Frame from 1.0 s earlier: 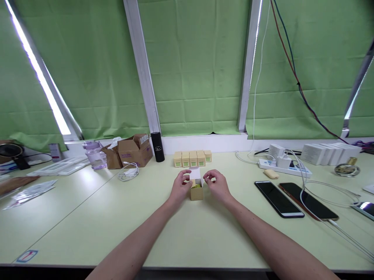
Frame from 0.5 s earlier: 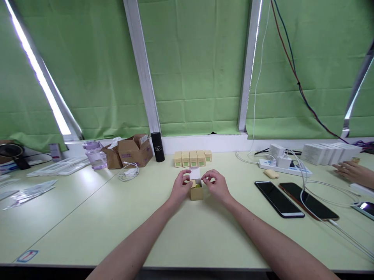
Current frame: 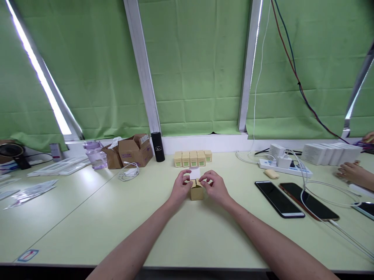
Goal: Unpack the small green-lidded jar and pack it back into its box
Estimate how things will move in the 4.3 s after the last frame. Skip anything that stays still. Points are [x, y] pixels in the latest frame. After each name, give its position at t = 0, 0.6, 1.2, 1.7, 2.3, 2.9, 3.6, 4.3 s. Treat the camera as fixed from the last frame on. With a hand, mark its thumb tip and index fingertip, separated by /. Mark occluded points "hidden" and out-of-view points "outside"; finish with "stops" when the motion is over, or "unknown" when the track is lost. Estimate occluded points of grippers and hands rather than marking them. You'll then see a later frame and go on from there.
right hand: [202, 181]/[199, 183] [202, 182]/[199, 184] [203, 182]/[200, 185] [204, 181]/[202, 181] [203, 184]/[201, 183] [204, 187]/[201, 186] [205, 188]/[203, 190] [205, 190]/[204, 192]

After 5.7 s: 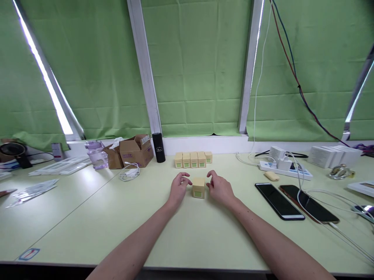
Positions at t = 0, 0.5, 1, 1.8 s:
small tan cardboard box: [199, 188] [199, 188] [207, 175] [213, 164]
right hand: [211, 184]/[208, 179] [202, 198]/[202, 179] [208, 180]/[210, 171] [216, 166]/[218, 162]

